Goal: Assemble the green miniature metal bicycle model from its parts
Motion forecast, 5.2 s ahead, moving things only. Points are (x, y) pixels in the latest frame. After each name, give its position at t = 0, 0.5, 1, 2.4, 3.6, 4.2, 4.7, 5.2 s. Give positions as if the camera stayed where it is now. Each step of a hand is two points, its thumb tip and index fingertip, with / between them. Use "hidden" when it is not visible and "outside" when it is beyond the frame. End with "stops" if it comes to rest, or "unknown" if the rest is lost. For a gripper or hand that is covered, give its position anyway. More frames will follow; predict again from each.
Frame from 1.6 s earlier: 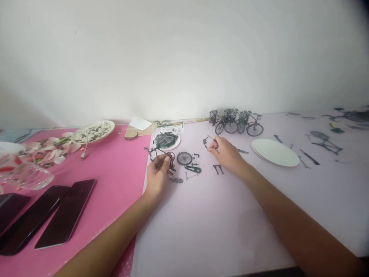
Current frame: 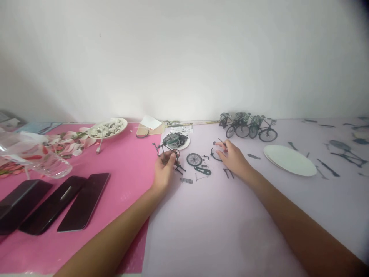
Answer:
green miniature bicycle frame: (167, 152) (170, 152) (184, 155) (193, 158) (193, 159) (194, 159) (186, 152) (177, 149)
small screwdriver: (222, 142) (218, 134) (216, 153) (216, 157) (218, 157) (216, 156) (210, 153) (209, 152)
tiny round black sprocket: (214, 143) (213, 142) (193, 160) hidden hidden hidden hidden hidden
left hand: (176, 153)/(175, 154) (179, 153)/(179, 156) (190, 161)/(190, 161) (195, 166)/(193, 166) (195, 165)/(196, 165) (198, 165)/(196, 167) (190, 159)/(190, 157) (184, 155)/(181, 152)
right hand: (218, 152)/(225, 152) (214, 142)/(221, 142) (196, 161)/(212, 164) (195, 167)/(213, 166) (199, 164)/(213, 167) (198, 165)/(212, 165) (208, 172)/(216, 167) (207, 165)/(216, 166)

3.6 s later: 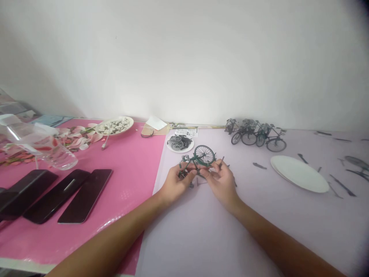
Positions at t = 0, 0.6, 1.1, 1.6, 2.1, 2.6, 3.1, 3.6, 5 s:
green miniature bicycle frame: (196, 162) (197, 163) (189, 155) (181, 151) (187, 156) (193, 161) (195, 161) (195, 161) (184, 156)
small screwdriver: (221, 163) (220, 162) (214, 158) (213, 157) (224, 159) (224, 166) (223, 162) (224, 157) (216, 174)
green chain guard: (204, 175) (204, 175) (204, 175) (203, 169) (197, 177) (193, 178) (194, 178) (193, 174) (187, 165)
left hand: (198, 169)/(198, 169) (200, 169)/(198, 171) (193, 162)/(193, 161) (187, 157)/(184, 155) (194, 163)/(189, 159) (199, 167)/(193, 164) (199, 168)/(194, 163) (206, 179)/(202, 169) (195, 168)/(191, 161)
right hand: (202, 168)/(216, 172) (200, 169)/(215, 171) (211, 178)/(219, 173) (210, 170)/(219, 172) (204, 169)/(219, 171) (201, 173)/(221, 176) (201, 172)/(220, 174) (203, 168)/(223, 168) (214, 185)/(223, 183)

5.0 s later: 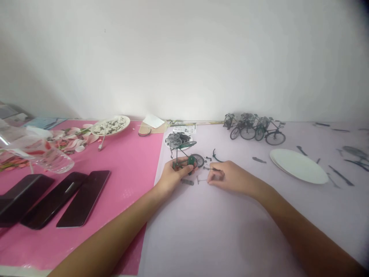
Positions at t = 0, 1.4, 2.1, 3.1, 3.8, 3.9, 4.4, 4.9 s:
green miniature bicycle frame: (182, 154) (188, 159) (192, 159) (192, 159) (191, 160) (188, 158) (184, 157) (184, 157)
small screwdriver: (216, 170) (220, 157) (219, 154) (217, 155) (216, 159) (215, 156) (205, 167) (204, 167)
green chain guard: (186, 163) (191, 167) (192, 169) (192, 169) (191, 170) (190, 167) (189, 164) (190, 164)
left hand: (194, 165)/(190, 159) (202, 173)/(199, 163) (203, 176)/(202, 165) (200, 174)/(198, 166) (199, 174)/(197, 167) (198, 171)/(196, 165) (195, 168)/(192, 163) (194, 168)/(192, 163)
right hand: (214, 182)/(223, 179) (202, 168)/(218, 170) (200, 169)/(215, 166) (199, 171)/(216, 166) (201, 168)/(217, 169) (213, 159)/(217, 169) (204, 168)/(201, 168) (203, 168)/(201, 169)

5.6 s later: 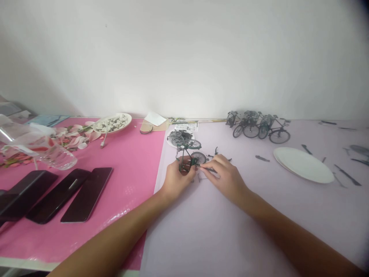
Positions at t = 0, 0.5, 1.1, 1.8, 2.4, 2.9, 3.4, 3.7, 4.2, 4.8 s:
small screwdriver: (208, 168) (207, 167) (208, 167) (207, 166) (223, 156) (220, 155) (226, 158) (227, 161) (228, 161) (245, 154)
right hand: (204, 168)/(203, 169) (206, 169)/(208, 169) (207, 168)/(209, 170) (207, 168)/(209, 171) (221, 154)/(220, 159) (213, 159)/(216, 156) (208, 163)/(222, 166) (205, 166)/(222, 169) (204, 167)/(219, 169) (234, 147)/(226, 162)

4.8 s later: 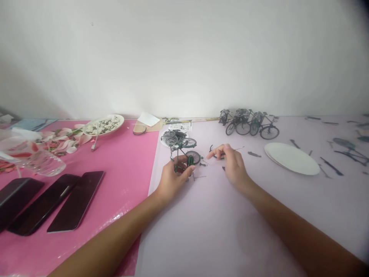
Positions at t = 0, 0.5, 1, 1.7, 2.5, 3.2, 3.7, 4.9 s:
green miniature bicycle frame: (182, 153) (175, 151) (168, 150) (167, 150) (168, 150) (169, 151) (170, 151) (184, 155)
green chain guard: (188, 161) (184, 157) (177, 153) (176, 153) (178, 154) (178, 154) (179, 154) (190, 162)
left hand: (194, 166)/(188, 159) (191, 161)/(184, 156) (183, 155)/(178, 153) (181, 153)/(178, 152) (183, 155)/(180, 153) (184, 156)/(180, 153) (185, 156)/(181, 154) (195, 167)/(192, 159)
right hand: (226, 144)/(219, 159) (205, 159)/(200, 161) (205, 158)/(205, 162) (187, 149)/(188, 151) (191, 150)/(192, 150) (189, 150)/(188, 153) (192, 145)/(190, 149) (200, 162)/(200, 161)

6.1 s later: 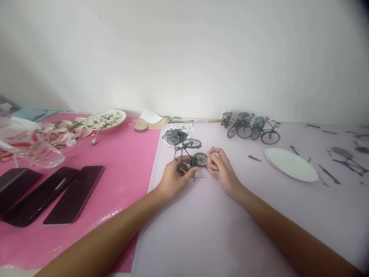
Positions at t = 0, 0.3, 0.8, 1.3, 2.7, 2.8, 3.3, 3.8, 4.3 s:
green miniature bicycle frame: (186, 155) (186, 155) (186, 155) (186, 154) (186, 154) (186, 155) (186, 154) (193, 155) (195, 154)
small screwdriver: (211, 156) (206, 162) (204, 163) (205, 157) (202, 163) (202, 163) (209, 155) (220, 152) (224, 150)
left hand: (197, 168)/(192, 159) (196, 167)/(192, 159) (196, 167)/(192, 159) (195, 167)/(191, 159) (193, 167)/(190, 160) (193, 168)/(190, 161) (195, 167)/(191, 158) (202, 173)/(194, 156) (101, 182)/(99, 177)
right hand: (211, 153)/(208, 156) (204, 163)/(201, 162) (203, 163)/(199, 163) (208, 164)/(205, 155) (203, 164)/(207, 167) (203, 163)/(209, 169) (211, 156)/(214, 167) (203, 162)/(216, 162) (205, 160)/(218, 160)

